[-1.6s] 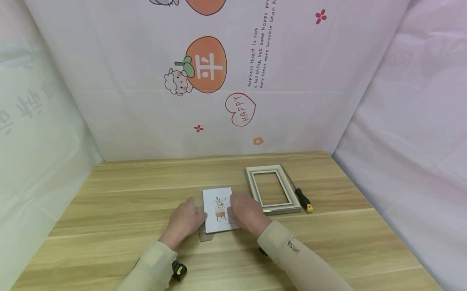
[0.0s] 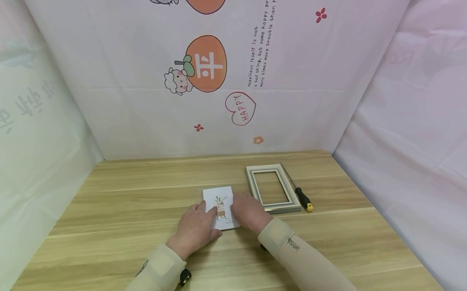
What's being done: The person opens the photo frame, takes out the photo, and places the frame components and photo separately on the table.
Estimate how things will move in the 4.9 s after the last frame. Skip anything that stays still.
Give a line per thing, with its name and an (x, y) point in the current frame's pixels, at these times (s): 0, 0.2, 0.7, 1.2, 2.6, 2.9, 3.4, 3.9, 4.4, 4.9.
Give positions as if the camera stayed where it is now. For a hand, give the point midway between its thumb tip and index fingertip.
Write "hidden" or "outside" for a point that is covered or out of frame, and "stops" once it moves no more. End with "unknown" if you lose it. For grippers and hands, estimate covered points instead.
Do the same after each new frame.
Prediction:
right hand: (239, 203) (235, 201) (237, 207) (240, 207) (237, 201) (237, 201) (236, 201) (233, 203) (232, 200) (230, 198)

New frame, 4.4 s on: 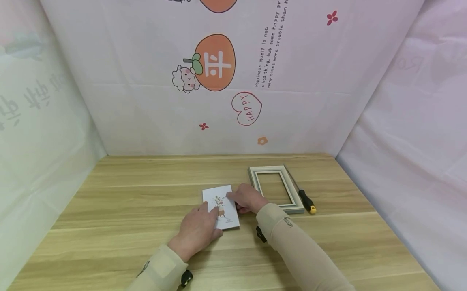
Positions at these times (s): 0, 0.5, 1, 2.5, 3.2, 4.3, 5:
white photo with potted plant drawing: (220, 207) (220, 205) (220, 205) (223, 209) (231, 206) (241, 201) (245, 200)
right hand: (236, 200) (234, 197) (234, 195) (241, 200) (247, 191) (257, 187) (261, 187)

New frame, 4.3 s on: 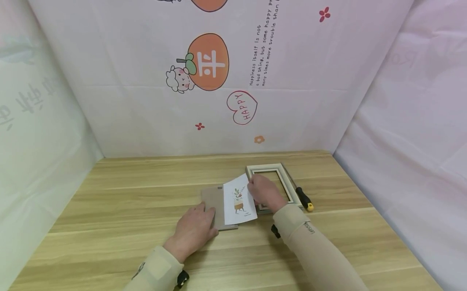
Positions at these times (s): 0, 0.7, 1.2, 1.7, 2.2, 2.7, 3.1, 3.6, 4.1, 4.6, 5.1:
white photo with potted plant drawing: (239, 200) (243, 200) (244, 199) (247, 197) (251, 194) (245, 191) (232, 197) (221, 202) (219, 206) stops
right hand: (254, 186) (258, 186) (260, 186) (264, 185) (268, 181) (263, 178) (248, 183) (237, 191) (237, 195) (237, 200) (241, 209)

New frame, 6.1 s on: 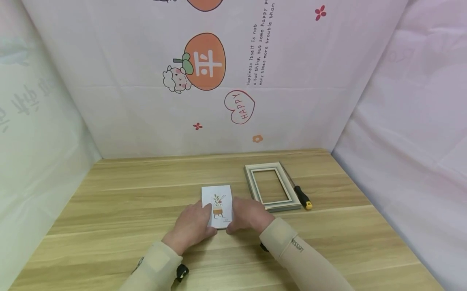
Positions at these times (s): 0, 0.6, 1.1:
white photo with potted plant drawing: (217, 207) (218, 199) (217, 197)
brown frame backing board: (217, 209) (218, 200) (217, 198)
left hand: (216, 224) (215, 215) (213, 210)
right hand: (236, 224) (235, 215) (234, 211)

